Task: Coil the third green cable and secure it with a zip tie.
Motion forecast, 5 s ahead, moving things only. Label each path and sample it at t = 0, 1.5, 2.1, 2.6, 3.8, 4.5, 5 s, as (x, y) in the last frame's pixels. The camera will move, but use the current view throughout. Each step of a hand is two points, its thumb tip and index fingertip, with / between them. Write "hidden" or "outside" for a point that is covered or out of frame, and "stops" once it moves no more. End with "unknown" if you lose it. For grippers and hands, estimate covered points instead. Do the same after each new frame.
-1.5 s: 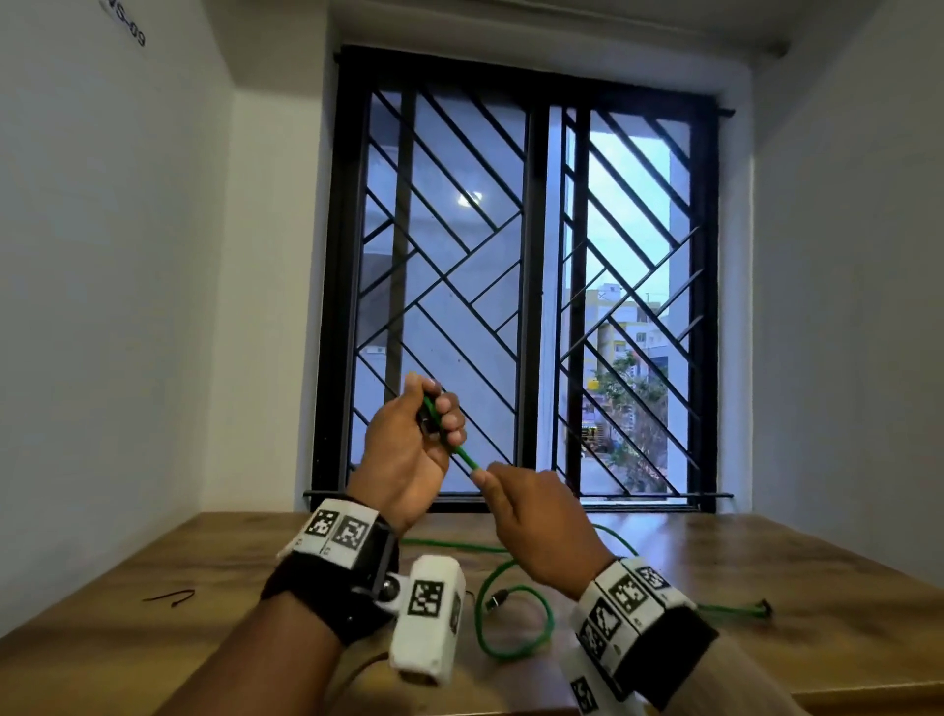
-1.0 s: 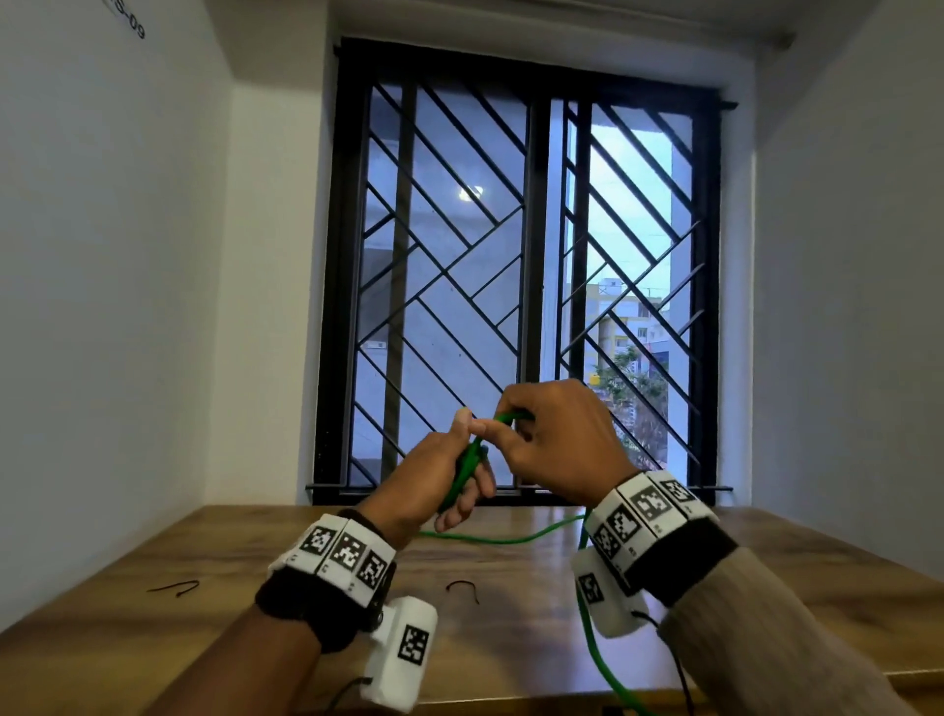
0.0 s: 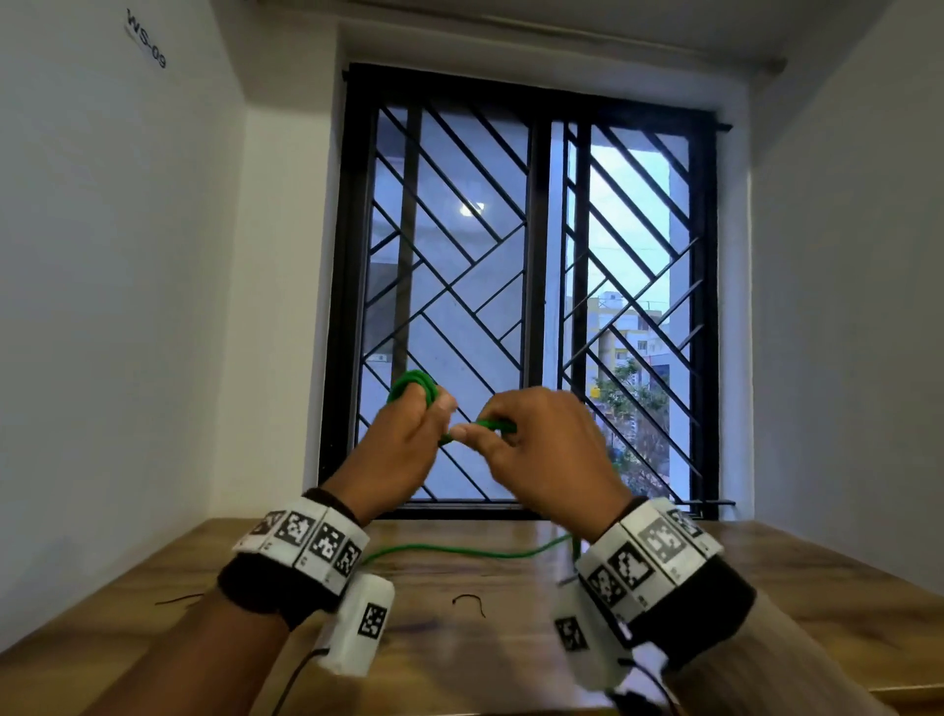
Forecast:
green cable: (417, 387) (479, 429) (461, 497) (435, 493) (414, 496) (403, 468) (397, 462)
left hand: (449, 390)/(442, 425) (448, 388)/(456, 483) (439, 432)/(428, 514) (425, 428)/(431, 487) (403, 454)/(396, 493) (398, 451)/(395, 480) (391, 449)/(391, 472)
right hand: (450, 424)/(490, 452) (457, 424)/(459, 427) (467, 486)/(459, 519) (434, 463)/(453, 486) (453, 547)/(464, 549) (407, 491)/(406, 498) (393, 470)/(410, 473)

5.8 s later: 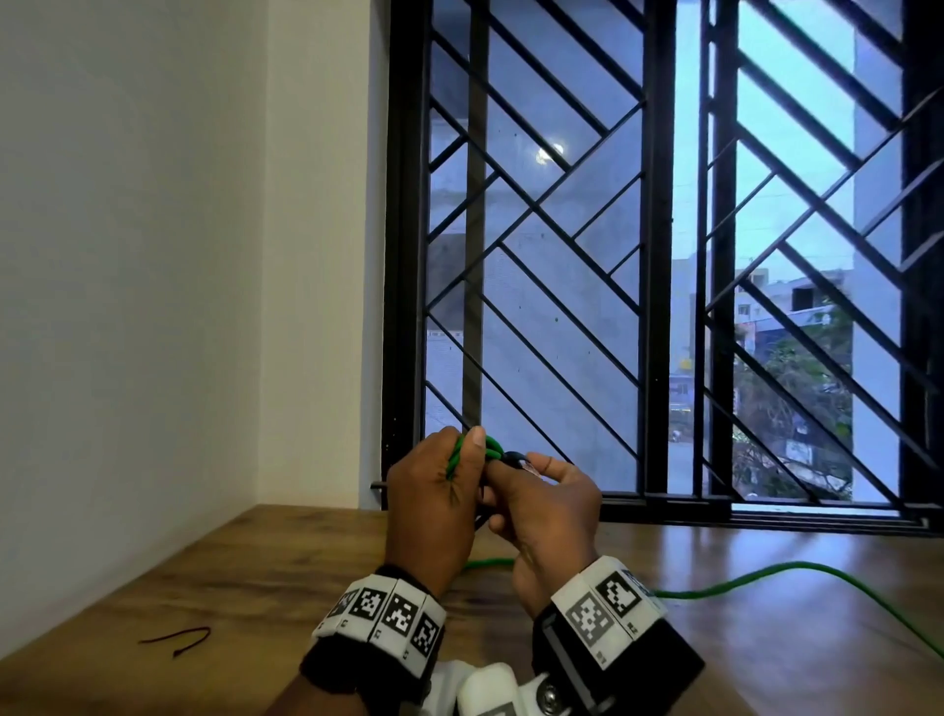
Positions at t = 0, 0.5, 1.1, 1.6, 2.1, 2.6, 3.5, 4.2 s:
green cable: (488, 455) (475, 459) (482, 474) (481, 476) (481, 478) (465, 477) (464, 520) (469, 513)
black zip tie: (451, 484) (482, 442) (468, 435) (460, 440) (474, 446) (456, 443) (459, 443) (461, 438)
left hand: (474, 433)/(475, 474) (450, 429)/(457, 479) (464, 444)/(462, 480) (461, 449)/(461, 472) (459, 452)/(475, 446) (446, 451)/(456, 447) (447, 445)/(460, 445) (451, 435)/(464, 431)
right hand: (481, 463)/(520, 452) (466, 467)/(512, 449) (471, 475)/(502, 454) (467, 475)/(489, 452) (466, 478)/(488, 456) (454, 481)/(503, 452) (460, 472)/(456, 471) (465, 453)/(462, 457)

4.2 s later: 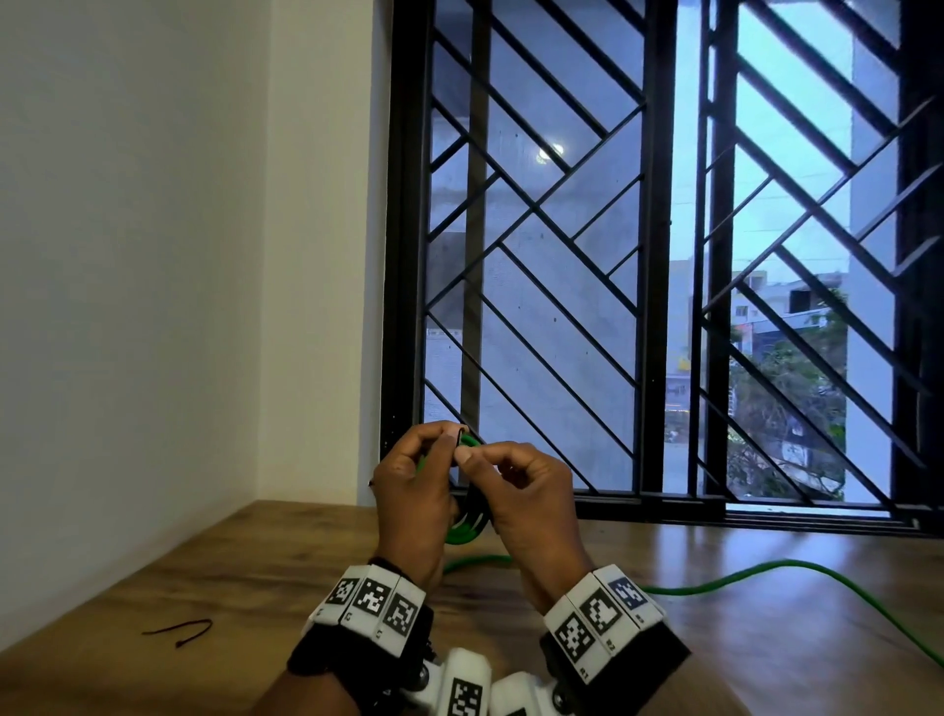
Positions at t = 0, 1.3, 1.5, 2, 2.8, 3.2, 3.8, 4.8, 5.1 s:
green cable: (468, 509) (490, 531) (494, 532) (495, 535) (496, 532) (490, 529) (493, 529) (484, 532) (482, 533)
black zip tie: (460, 435) (496, 455) (500, 456) (502, 458) (500, 452) (489, 450) (494, 456) (489, 456) (484, 455)
left hand: (451, 433)/(463, 429) (485, 443)/(495, 446) (486, 449)/(499, 451) (486, 452)/(500, 453) (483, 452)/(494, 452) (475, 451)/(486, 452) (479, 452)/(487, 452) (474, 450)/(484, 452) (469, 449)/(481, 452)
right hand: (465, 451)/(462, 455) (497, 472)/(504, 472) (497, 470)/(496, 465) (502, 472)/(507, 471) (499, 468)/(503, 469) (490, 458)/(486, 464) (498, 460)/(493, 467) (489, 459)/(486, 465) (486, 457)/(485, 467)

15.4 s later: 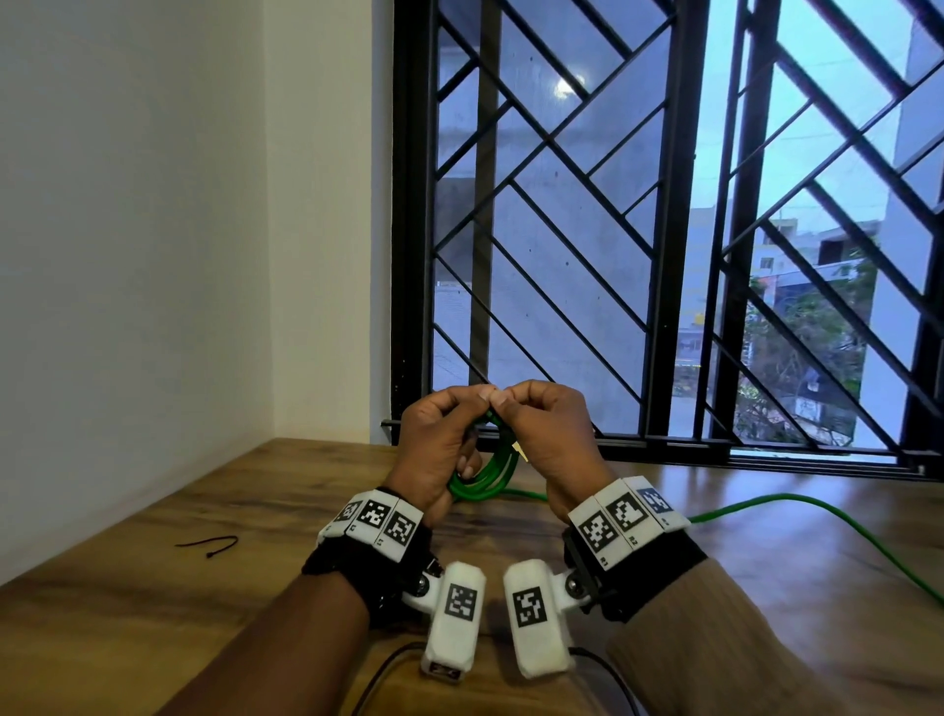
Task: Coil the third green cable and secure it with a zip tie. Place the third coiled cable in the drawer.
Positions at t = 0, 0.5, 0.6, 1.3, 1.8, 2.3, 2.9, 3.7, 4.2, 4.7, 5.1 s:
black zip tie: (493, 399) (487, 398) (486, 398) (489, 401) (481, 396) (511, 399) (519, 404) (515, 397) (512, 412) (522, 413) (497, 372)
left hand: (484, 394)/(493, 398) (484, 394)/(494, 397) (485, 396)/(493, 401) (483, 400)/(497, 407) (481, 392)/(495, 400) (505, 399)/(499, 409) (520, 417)/(508, 402) (513, 413)/(508, 403) (522, 448)/(517, 423) (516, 437)/(517, 419) (488, 409)/(493, 389)
right hand: (490, 390)/(491, 408) (484, 386)/(487, 409) (482, 388)/(487, 410) (486, 404)/(492, 394) (488, 397)/(486, 396) (512, 385)/(512, 383) (520, 386)/(517, 386) (521, 390)/(516, 389) (516, 407)/(520, 406) (520, 398)/(521, 397) (540, 400)/(544, 395)

